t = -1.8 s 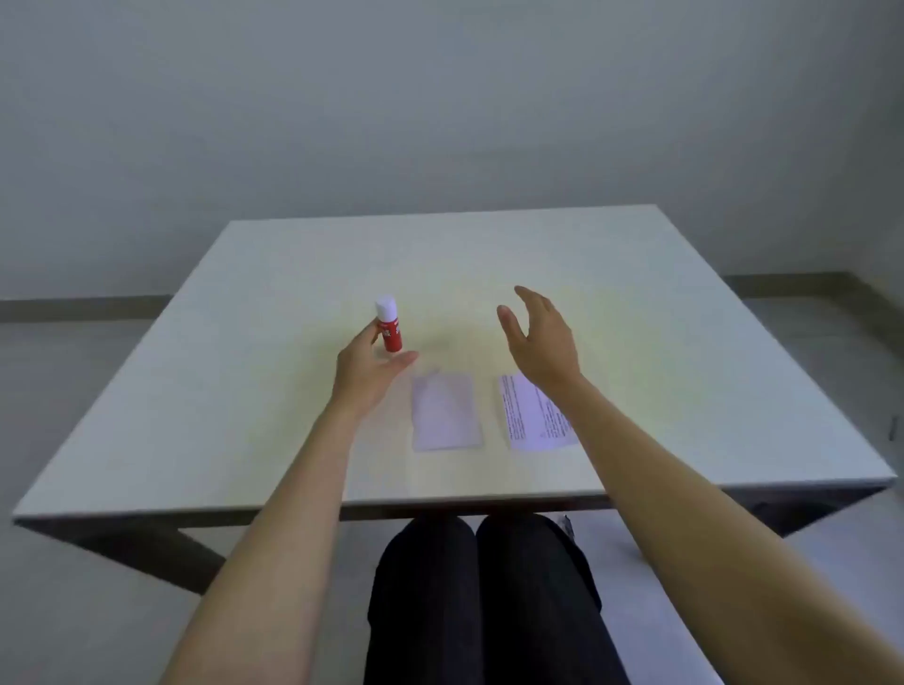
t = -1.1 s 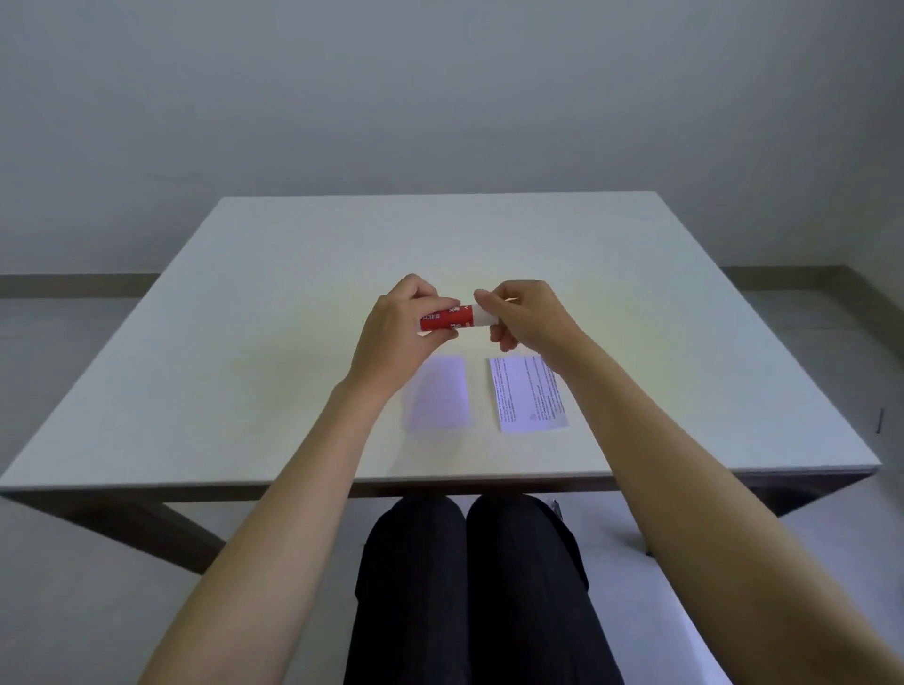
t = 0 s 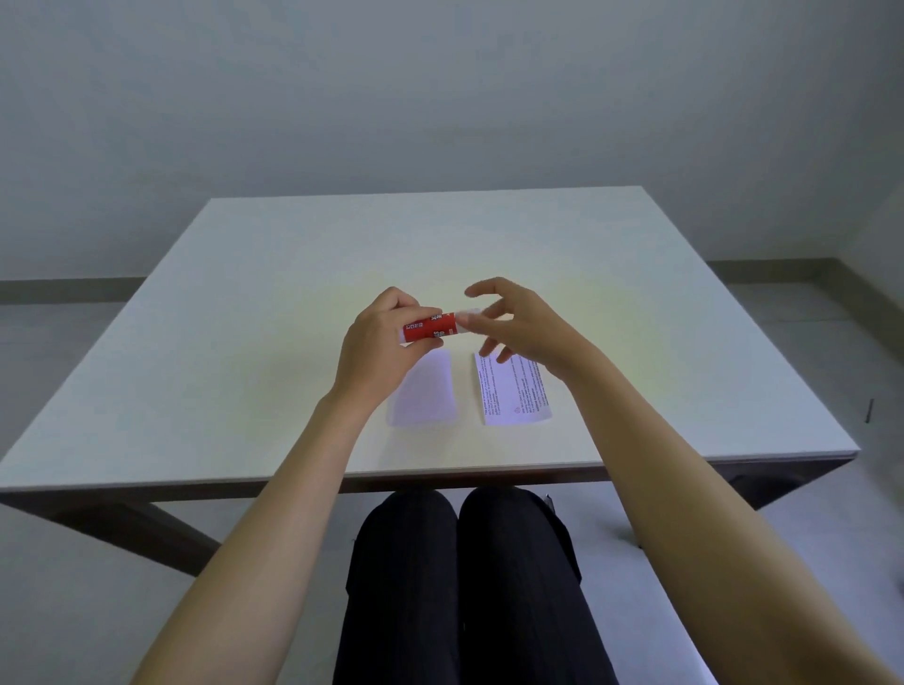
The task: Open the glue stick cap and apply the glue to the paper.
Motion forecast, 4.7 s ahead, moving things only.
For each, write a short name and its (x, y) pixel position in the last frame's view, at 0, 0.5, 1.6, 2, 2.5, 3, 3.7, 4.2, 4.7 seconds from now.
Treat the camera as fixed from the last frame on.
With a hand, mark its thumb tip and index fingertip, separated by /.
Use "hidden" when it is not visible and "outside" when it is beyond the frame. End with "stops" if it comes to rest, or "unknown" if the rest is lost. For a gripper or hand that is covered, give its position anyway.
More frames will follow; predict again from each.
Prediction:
red and white glue stick: (431, 328) (398, 305) (422, 274) (428, 274) (424, 278) (429, 283) (431, 342) (427, 352) (447, 342)
white glue stick cap: (468, 321) (540, 294) (564, 314) stops
left hand: (440, 336)/(437, 307) (403, 322)/(400, 318) (441, 272)/(428, 272) (444, 272)/(435, 271) (438, 274)/(430, 275) (447, 286)/(442, 278) (407, 411)/(402, 345) stops
right hand: (458, 313)/(466, 308) (533, 296)/(531, 291) (459, 281)/(442, 310) (461, 279)/(445, 314) (459, 273)/(447, 323) (463, 273)/(436, 295) (426, 342)/(426, 342) (421, 355)/(422, 357) (441, 344)/(440, 347)

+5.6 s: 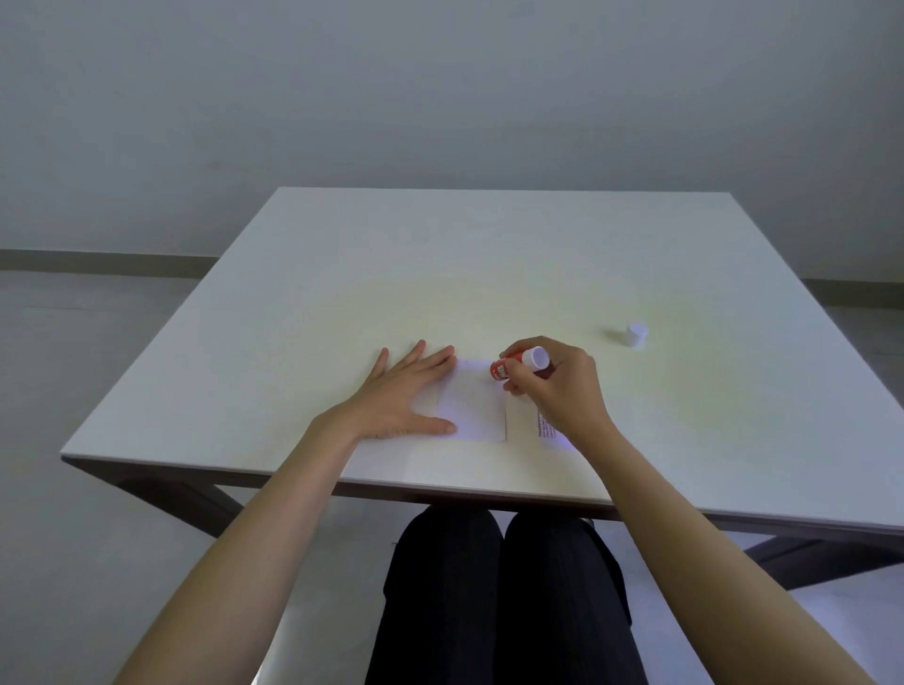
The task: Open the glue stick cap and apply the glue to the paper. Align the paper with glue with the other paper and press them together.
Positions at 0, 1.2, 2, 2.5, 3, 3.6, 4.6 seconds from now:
red and white glue stick: (514, 364) (520, 352) (530, 348) (497, 331) (410, 286) (406, 301) (406, 301)
blank white paper: (473, 400) (473, 400) (473, 400) (473, 400) (473, 400) (475, 394) (529, 314)
left hand: (455, 424)/(453, 353) (456, 428)/(453, 353) (458, 428)/(455, 353) (498, 334)/(498, 332) (411, 272)/(412, 295) (402, 290)/(408, 311) (492, 346)/(488, 364)
right hand: (508, 369)/(506, 371) (522, 350)/(513, 358) (533, 342)/(525, 350) (517, 342)/(512, 338) (452, 417)/(457, 385) (420, 471)/(461, 423) (579, 334)/(567, 336)

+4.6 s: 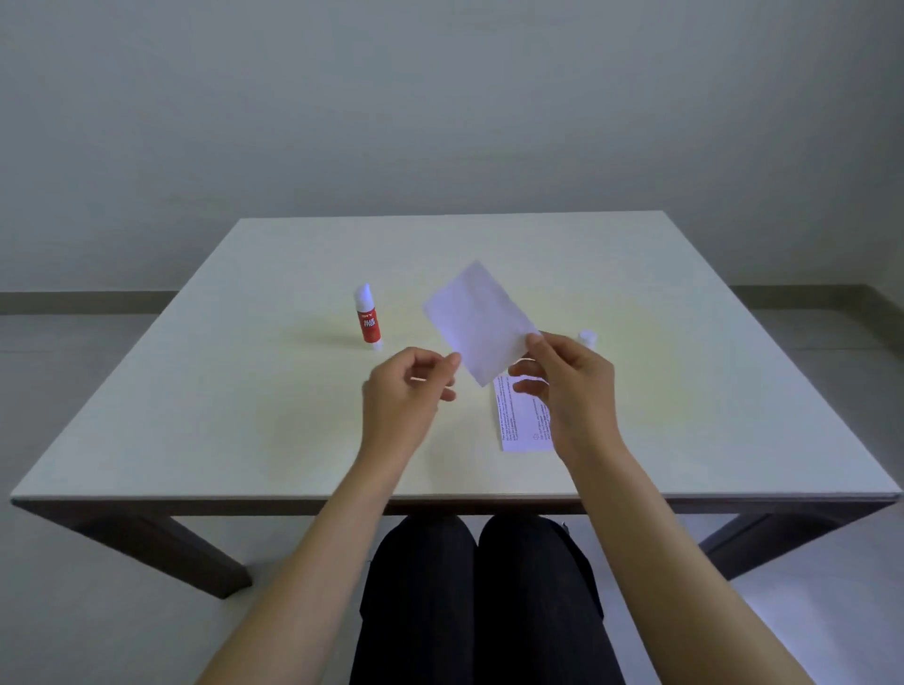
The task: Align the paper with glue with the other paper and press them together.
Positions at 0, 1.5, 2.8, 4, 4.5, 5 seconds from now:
blank white paper: (480, 322) (538, 405) (532, 410) (476, 404) stops
left hand: (451, 355)/(449, 373) (511, 417)/(493, 425) (526, 438)/(505, 377) (474, 435)/(460, 370) (476, 438)/(460, 366) (476, 438)/(448, 350)
right hand: (530, 339)/(519, 342) (557, 418)/(569, 427) (554, 412)/(549, 384) (484, 424)/(486, 373) (472, 414)/(478, 360) (450, 450)/(445, 380)

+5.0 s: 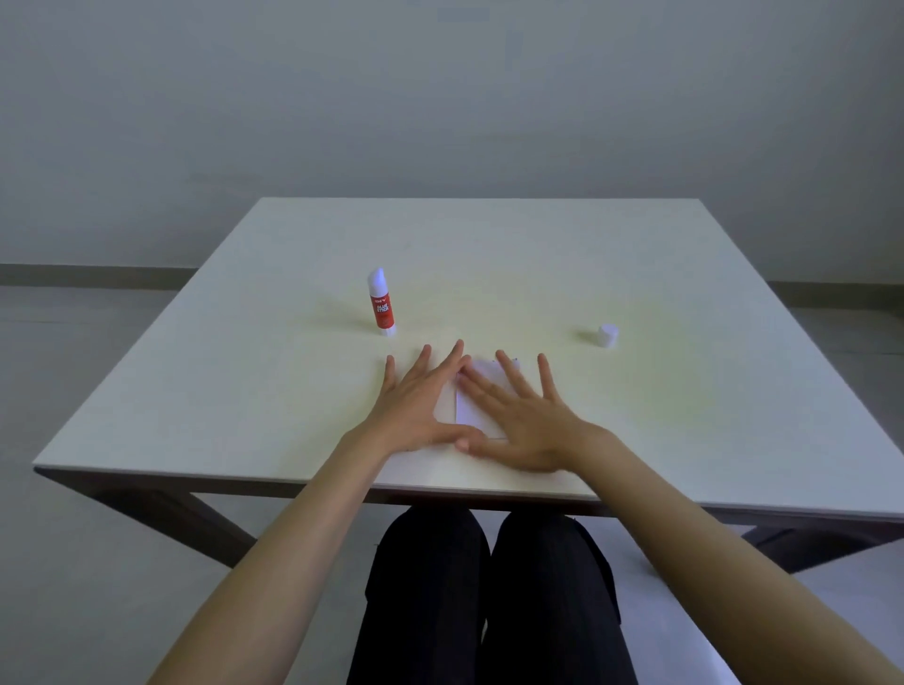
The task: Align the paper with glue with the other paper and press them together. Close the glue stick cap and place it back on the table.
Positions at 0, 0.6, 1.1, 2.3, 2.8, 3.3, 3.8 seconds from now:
red and white glue stick: (383, 305) (383, 305) (383, 305) (380, 301) (457, 310) (470, 311) (468, 307)
left hand: (486, 432)/(461, 339) (488, 435)/(465, 345) (487, 436)/(465, 346) (390, 304)/(359, 285) (458, 305)/(472, 299) (476, 302)/(484, 306) (477, 300)/(483, 307)
right hand: (458, 443)/(457, 370) (471, 440)/(470, 378) (471, 411)/(474, 357) (580, 328)/(556, 322) (492, 318)/(455, 351) (501, 313)/(474, 347) (489, 320)/(491, 327)

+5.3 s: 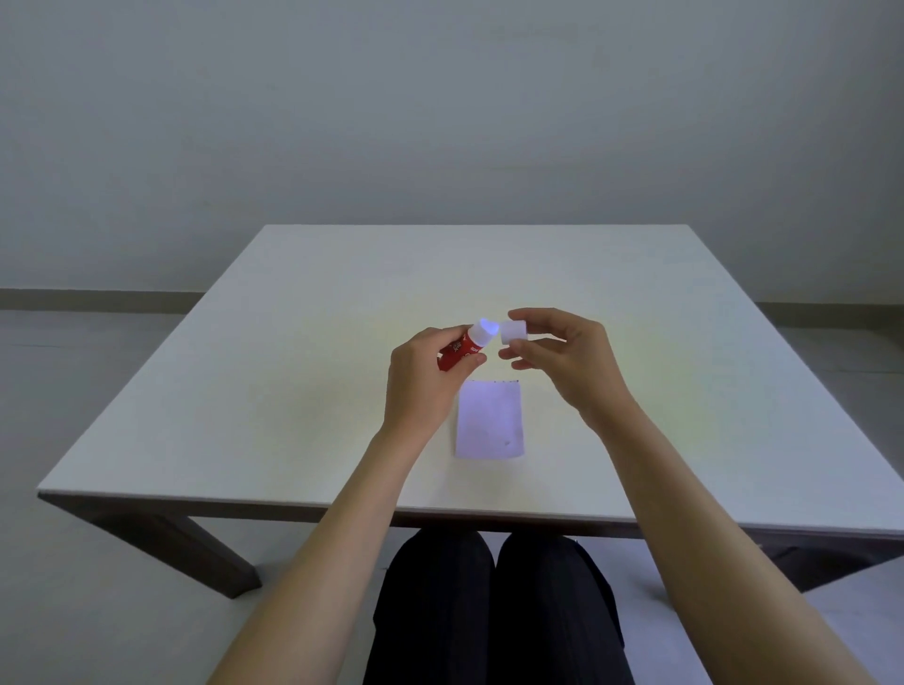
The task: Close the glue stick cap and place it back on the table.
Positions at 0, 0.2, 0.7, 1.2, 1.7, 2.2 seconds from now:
red and white glue stick: (463, 347) (462, 350) (458, 378) (447, 366) (401, 327) (408, 337)
white glue stick cap: (513, 332) (512, 328) (481, 371) (471, 350) (396, 306) (404, 316)
left hand: (479, 353)/(476, 328) (481, 358)/(479, 333) (470, 385)/(454, 371) (463, 377)/(440, 362) (428, 323)/(389, 327) (430, 339)/(397, 340)
right hand: (512, 342)/(510, 316) (513, 339)/(508, 312) (478, 348)/(515, 385) (461, 355)/(461, 341) (510, 335)/(518, 363) (519, 338)/(520, 351)

